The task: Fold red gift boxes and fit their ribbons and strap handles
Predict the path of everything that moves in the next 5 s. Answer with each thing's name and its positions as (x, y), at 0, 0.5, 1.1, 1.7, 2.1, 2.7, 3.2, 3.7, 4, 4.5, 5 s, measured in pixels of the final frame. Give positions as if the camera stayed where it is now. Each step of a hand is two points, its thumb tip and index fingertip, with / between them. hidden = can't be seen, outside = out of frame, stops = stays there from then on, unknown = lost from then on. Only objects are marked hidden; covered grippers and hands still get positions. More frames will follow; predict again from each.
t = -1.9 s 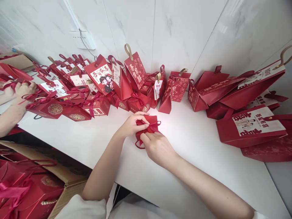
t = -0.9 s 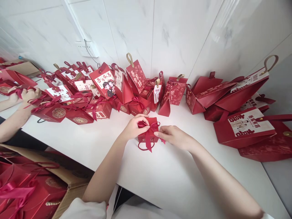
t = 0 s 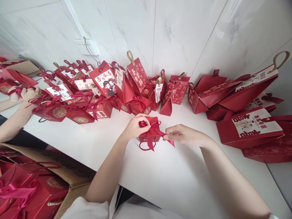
left hand: (150, 126)/(149, 126) (148, 125)/(149, 125) (149, 125)/(149, 125) (148, 125)/(149, 125) (145, 125)/(147, 124) (146, 123)/(147, 123) (147, 124)/(148, 123) (138, 119)/(141, 115) (139, 123)/(142, 122) (138, 126)/(144, 129) (146, 127)/(143, 131)
right hand: (165, 136)/(173, 140) (144, 140)/(149, 153) (146, 141)/(153, 149) (145, 143)/(153, 151) (147, 136)/(152, 145) (149, 136)/(152, 144) (147, 143)/(152, 150) unknown

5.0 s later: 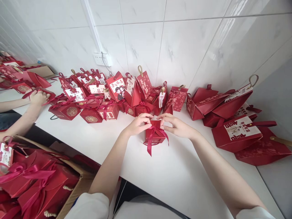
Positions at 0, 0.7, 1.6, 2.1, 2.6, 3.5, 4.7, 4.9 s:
left hand: (152, 125)/(149, 129) (144, 118)/(141, 123) (102, 128)/(81, 123) (134, 126)/(138, 122) (150, 130)/(149, 128) (153, 129)/(152, 130) (148, 126)/(150, 125) (149, 126)/(150, 125)
right hand: (162, 128)/(162, 129) (166, 129)/(167, 141) (192, 117)/(197, 108) (181, 124)/(177, 121) (158, 134)/(159, 134) (159, 127)/(156, 132) (159, 127)/(159, 130) (159, 126)/(160, 132)

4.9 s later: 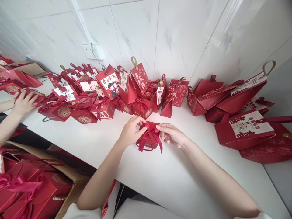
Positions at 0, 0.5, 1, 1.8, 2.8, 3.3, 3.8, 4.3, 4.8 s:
left hand: (146, 127)/(146, 125) (149, 124)/(149, 120) (143, 124)/(144, 122) (140, 135)/(142, 128) (145, 144)/(140, 124) (145, 141)/(138, 123) (147, 142)/(139, 124) (147, 142)/(139, 127) (141, 132)/(137, 125)
right hand: (156, 127)/(157, 132) (156, 126)/(155, 133) (157, 127)/(151, 126) (152, 144)/(150, 124) (150, 139)/(148, 123) (149, 138)/(149, 122) (149, 138)/(148, 123) (148, 137)/(150, 126) (143, 122)/(140, 113)

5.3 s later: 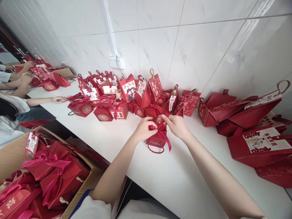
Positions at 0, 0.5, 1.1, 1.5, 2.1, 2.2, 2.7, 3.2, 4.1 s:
left hand: (157, 131)/(157, 129) (155, 130)/(158, 130) (158, 130)/(158, 130) (160, 130)/(157, 129) (160, 132)/(158, 132) (160, 132)/(158, 132) (158, 132)/(157, 131) (153, 126)/(150, 118) (154, 129)/(153, 128)
right hand: (162, 116)/(162, 124) (159, 145)/(155, 141) (157, 162)/(155, 154) (173, 133)/(175, 137) (163, 127)/(162, 131) (163, 126)/(163, 131) (166, 125)/(165, 128) (189, 131)/(185, 127) (165, 129)/(165, 132)

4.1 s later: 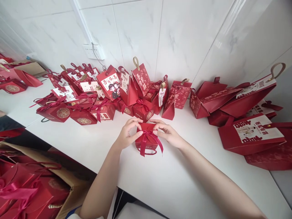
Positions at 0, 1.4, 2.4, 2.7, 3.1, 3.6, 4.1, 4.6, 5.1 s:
small red gift box with ribbon bow: (146, 137) (151, 139) (152, 141) (151, 140) (152, 141) (151, 140) (151, 141) (152, 135) (153, 135)
left hand: (143, 132)/(142, 131) (145, 135)/(141, 139) (145, 136)/(143, 142) (144, 133)/(141, 140) (145, 135)/(141, 140) (143, 135)/(140, 140) (143, 135)/(139, 140) (143, 130)/(144, 126) (147, 133)/(153, 130)
right hand: (154, 131)/(155, 135) (159, 127)/(159, 134) (159, 131)/(162, 139) (159, 131)/(161, 139) (159, 131)/(162, 140) (159, 131)/(162, 139) (159, 132)/(163, 139) (166, 120)/(165, 120) (155, 142)/(162, 149)

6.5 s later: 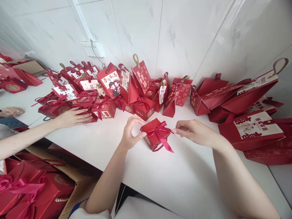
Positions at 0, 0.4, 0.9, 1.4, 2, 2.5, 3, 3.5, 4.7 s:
small red gift box with ribbon bow: (155, 134) (155, 134) (154, 134) (149, 134) (147, 136) (161, 130) (166, 127) (166, 126) (163, 129)
left hand: (146, 133)/(145, 125) (150, 131)/(149, 131) (154, 135)/(151, 128) (136, 124)/(136, 120) (145, 149)/(144, 125) (159, 137)/(156, 121) (157, 133)/(159, 123) (165, 146)/(158, 121) (152, 130)/(154, 123)
right hand: (174, 130)/(179, 136) (166, 142)/(155, 136) (167, 151)/(156, 132) (155, 167)/(148, 135) (156, 149)/(155, 119) (168, 135)/(164, 124) (176, 126)/(170, 119) (170, 136)/(183, 120) (183, 129)/(177, 118)

